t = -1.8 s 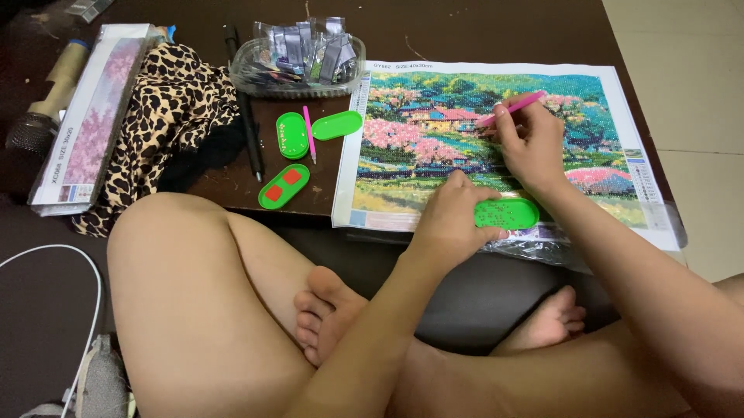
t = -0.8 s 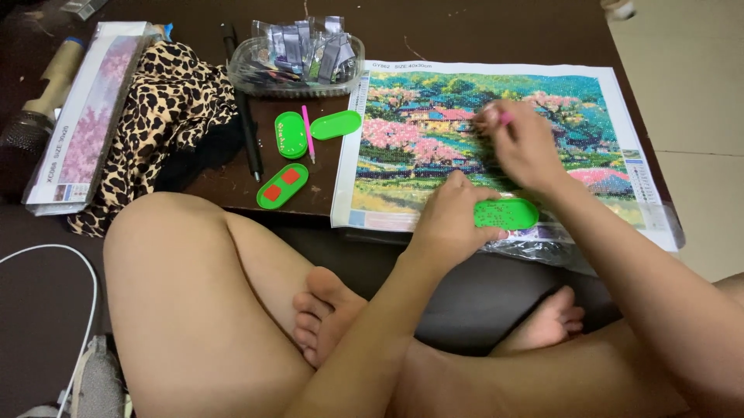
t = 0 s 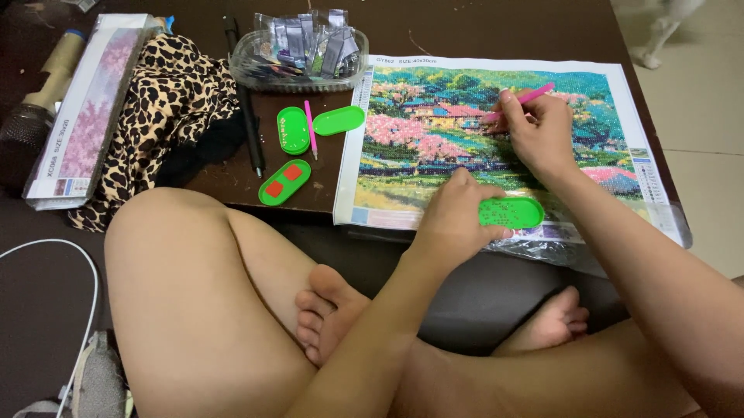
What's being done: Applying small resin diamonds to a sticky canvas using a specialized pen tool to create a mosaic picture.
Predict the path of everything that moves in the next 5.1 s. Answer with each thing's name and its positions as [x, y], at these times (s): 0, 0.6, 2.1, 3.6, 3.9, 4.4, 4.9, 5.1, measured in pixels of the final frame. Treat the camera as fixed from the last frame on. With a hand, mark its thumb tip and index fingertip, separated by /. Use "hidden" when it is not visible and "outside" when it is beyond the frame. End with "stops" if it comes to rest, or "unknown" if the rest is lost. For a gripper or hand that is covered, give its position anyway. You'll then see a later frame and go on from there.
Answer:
pink diamond painting pen: [516, 102] [508, 107] [516, 107] [520, 117] [594, 176] [575, 207] [583, 206] [615, 188]
right hand: [508, 92]/[495, 110] [495, 102]/[488, 119] [501, 100]/[490, 117] [507, 113]/[495, 110] [558, 170]/[550, 171] [549, 199]/[544, 208] [556, 202]/[548, 207] [580, 179]/[570, 186]

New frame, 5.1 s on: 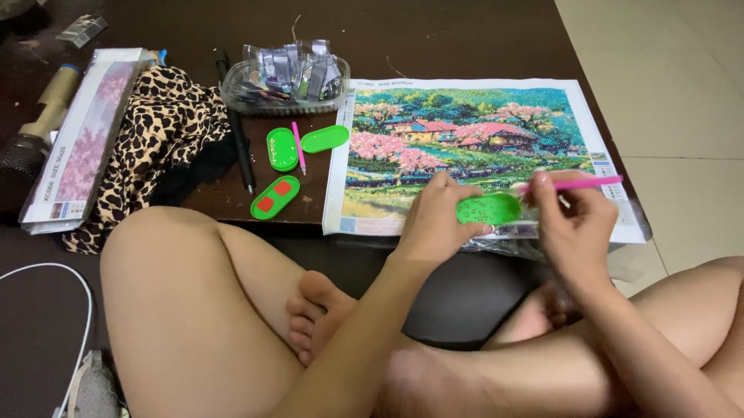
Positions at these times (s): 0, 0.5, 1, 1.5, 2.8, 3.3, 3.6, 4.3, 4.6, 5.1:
pink diamond painting pen: [570, 185] [480, 93] [429, 95] [424, 97] [416, 110] [405, 112] stops
green oval tray with diamonds: [487, 210] [387, 151] stops
left hand: [483, 231]/[478, 196] [390, 171]/[382, 142] [386, 164]/[375, 140] stops
right hand: [539, 179]/[531, 185] [454, 89]/[449, 111] [412, 94]/[411, 110] [410, 95]/[407, 109] [402, 109]/[395, 110] [390, 115]/[388, 123] [390, 114]/[389, 125] [388, 117]/[388, 126] stops

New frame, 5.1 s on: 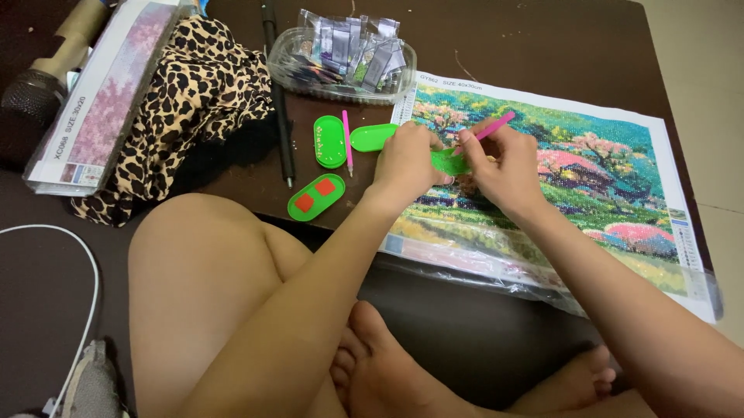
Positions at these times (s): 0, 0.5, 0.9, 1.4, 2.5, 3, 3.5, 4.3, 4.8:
pink diamond painting pen: [485, 131] [494, 123] [485, 131] [482, 131] [490, 111] [481, 113] [495, 131] [479, 136] [486, 131]
right hand: [463, 132]/[459, 141] [477, 124]/[465, 135] [467, 133]/[461, 143] [465, 131]/[457, 141] [474, 108]/[467, 118] [468, 110]/[463, 122] [481, 120]/[463, 119] [469, 125]/[468, 141] [474, 114]/[473, 132]

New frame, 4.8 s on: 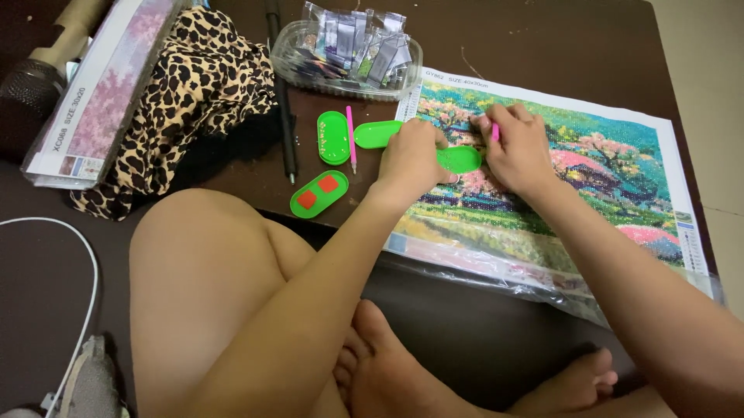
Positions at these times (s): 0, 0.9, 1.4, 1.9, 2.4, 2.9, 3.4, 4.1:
pink diamond painting pen: [494, 130] [492, 135] [711, 229] outside outside [609, 186] [596, 182] [621, 191]
green oval tray with diamonds: [455, 159] [453, 157] [445, 149] [537, 200] [615, 272] [611, 274] stops
left hand: [448, 175]/[441, 147] [449, 172]/[443, 146] [441, 171]/[438, 139] [542, 228]/[529, 182] [611, 298]/[604, 256] [607, 302]/[597, 258] [606, 297]/[597, 257] [606, 293]/[595, 253]
right hand: [483, 113]/[481, 131] [488, 125]/[485, 136] [694, 209]/[673, 217] outside outside/[729, 255] [592, 178]/[603, 172] [585, 166]/[595, 179] [612, 181]/[617, 180]

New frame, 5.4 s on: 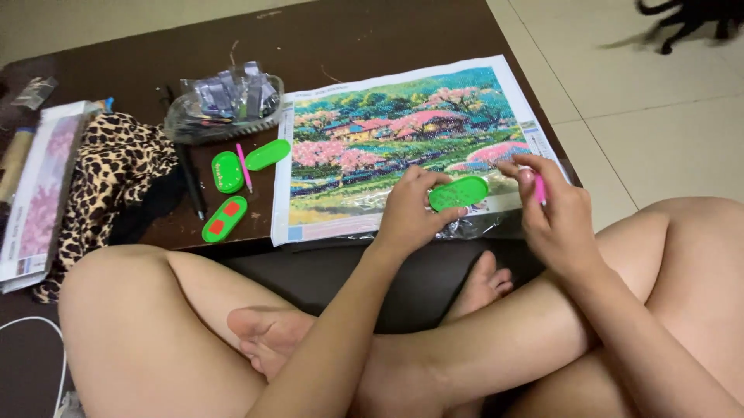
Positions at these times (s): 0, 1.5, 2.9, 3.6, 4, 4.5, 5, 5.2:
pink diamond painting pen: [538, 185] [511, 171] [533, 152] [508, 169] [542, 139] [525, 117] [518, 120] [516, 120]
right hand: [524, 172]/[510, 158] [490, 176]/[489, 179] [505, 158]/[501, 164] [488, 177]/[489, 178] [514, 144]/[512, 151] [503, 123]/[502, 130] [500, 126]/[495, 132] [497, 125]/[493, 130]

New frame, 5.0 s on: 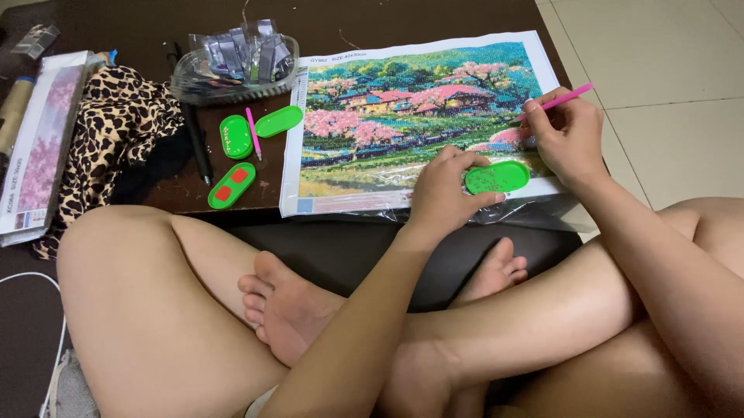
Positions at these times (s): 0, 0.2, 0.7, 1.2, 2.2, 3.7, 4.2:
pink diamond painting pen: [556, 101] [552, 102] [547, 101] [551, 99] [551, 99] [534, 148] [534, 150]
right hand: [534, 107]/[528, 113] [531, 106]/[526, 111] [527, 107]/[525, 112] [527, 107]/[524, 111] [530, 105]/[524, 111] [512, 154]/[510, 158] [509, 156]/[509, 159]

